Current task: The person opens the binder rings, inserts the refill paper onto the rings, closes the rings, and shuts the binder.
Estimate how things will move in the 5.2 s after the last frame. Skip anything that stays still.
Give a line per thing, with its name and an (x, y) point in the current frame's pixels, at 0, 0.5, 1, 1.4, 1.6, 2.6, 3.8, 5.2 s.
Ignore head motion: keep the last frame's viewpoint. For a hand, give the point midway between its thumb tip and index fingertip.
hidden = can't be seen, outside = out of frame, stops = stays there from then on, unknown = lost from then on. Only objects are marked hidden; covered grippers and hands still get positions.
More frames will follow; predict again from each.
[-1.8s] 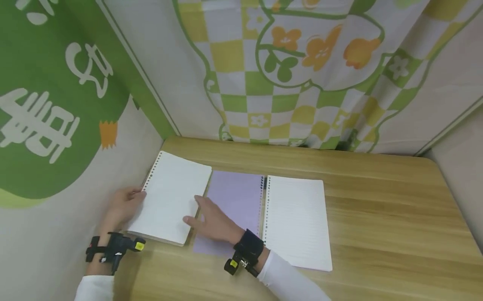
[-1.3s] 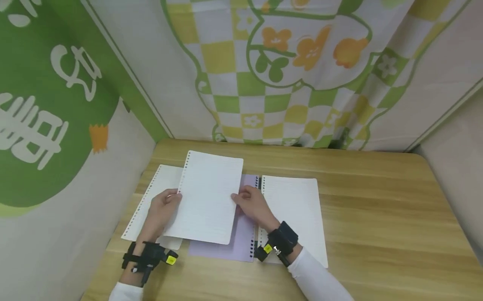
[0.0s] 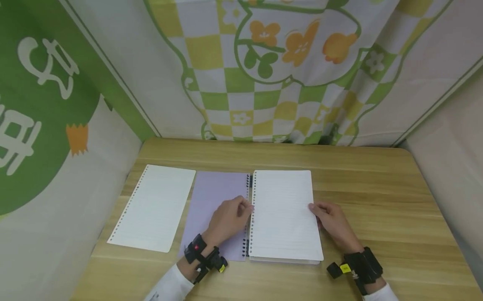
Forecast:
left hand: (246, 207) (252, 195) (253, 194) (251, 200) (250, 211) (253, 238) (136, 197) (128, 201)
right hand: (301, 205) (300, 206) (300, 206) (300, 207) (300, 207) (302, 205) (182, 234) (163, 262)

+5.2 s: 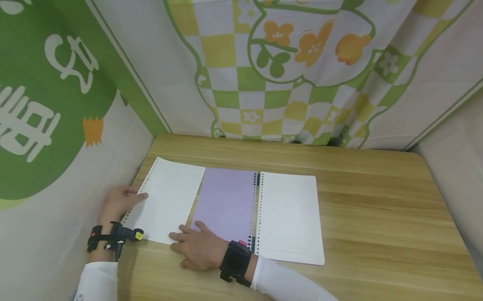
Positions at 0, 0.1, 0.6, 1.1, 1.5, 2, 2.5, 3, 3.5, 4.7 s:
white punched refill sheet: (166, 201) (166, 201) (164, 200) (161, 198) (163, 197) (193, 198) (244, 205) (285, 214) (290, 215) (290, 216)
left hand: (138, 194) (137, 194) (133, 194) (124, 187) (130, 187) (161, 186) (210, 200) (246, 210) (252, 209) (259, 200)
right hand: (171, 254) (171, 253) (169, 252) (175, 230) (195, 198) (218, 194) (266, 193) (304, 201) (310, 203) (308, 202)

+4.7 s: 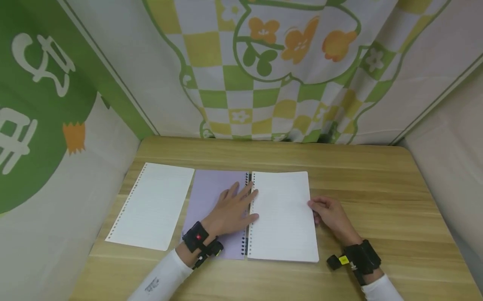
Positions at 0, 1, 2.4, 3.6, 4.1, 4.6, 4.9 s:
white punched refill sheet: (152, 205) (152, 205) (152, 205) (152, 206) (147, 202) (165, 194) (184, 193)
left hand: (251, 201) (250, 238) (176, 194) (125, 198) (118, 192) (144, 183) (160, 180)
right hand: (300, 200) (301, 199) (217, 202) (159, 259) (174, 223) (199, 195) (205, 193)

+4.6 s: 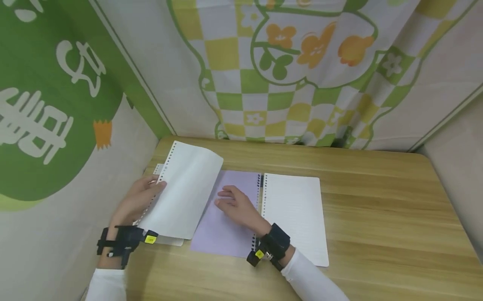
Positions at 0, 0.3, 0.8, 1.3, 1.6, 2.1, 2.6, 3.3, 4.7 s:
white punched refill sheet: (180, 191) (198, 190) (242, 195) (284, 211) (295, 215) stops
left hand: (162, 179) (177, 177) (210, 187) (248, 203) (255, 204) (259, 194) (264, 193) (264, 193) (261, 212)
right hand: (213, 193) (219, 191) (262, 190) (301, 201) (310, 205) (311, 207) (311, 207) (312, 205) (312, 235)

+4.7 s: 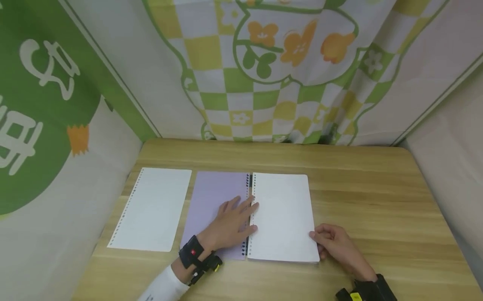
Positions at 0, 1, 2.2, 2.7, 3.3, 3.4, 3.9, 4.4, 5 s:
white punched refill sheet: (152, 208) (152, 208) (152, 208) (152, 208) (152, 210) (152, 210) (152, 204) (174, 197) (212, 197)
left hand: (250, 213) (252, 236) (160, 203) (132, 197) (123, 197) (121, 197) (123, 193) (151, 184) (178, 182)
right hand: (301, 233) (303, 232) (194, 225) (162, 267) (162, 268) (162, 267) (183, 216) (198, 201) (235, 194)

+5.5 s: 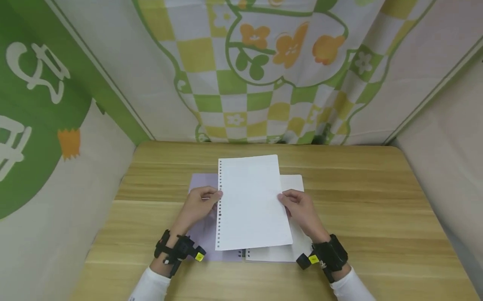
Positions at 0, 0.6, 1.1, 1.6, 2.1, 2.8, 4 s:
white punched refill sheet: (251, 202) (277, 214) stops
left hand: (215, 194) (236, 202) (239, 198) (248, 196) (249, 193) unknown
right hand: (271, 196) (293, 208) (295, 210) (296, 210) (296, 209) (297, 208) (299, 226)

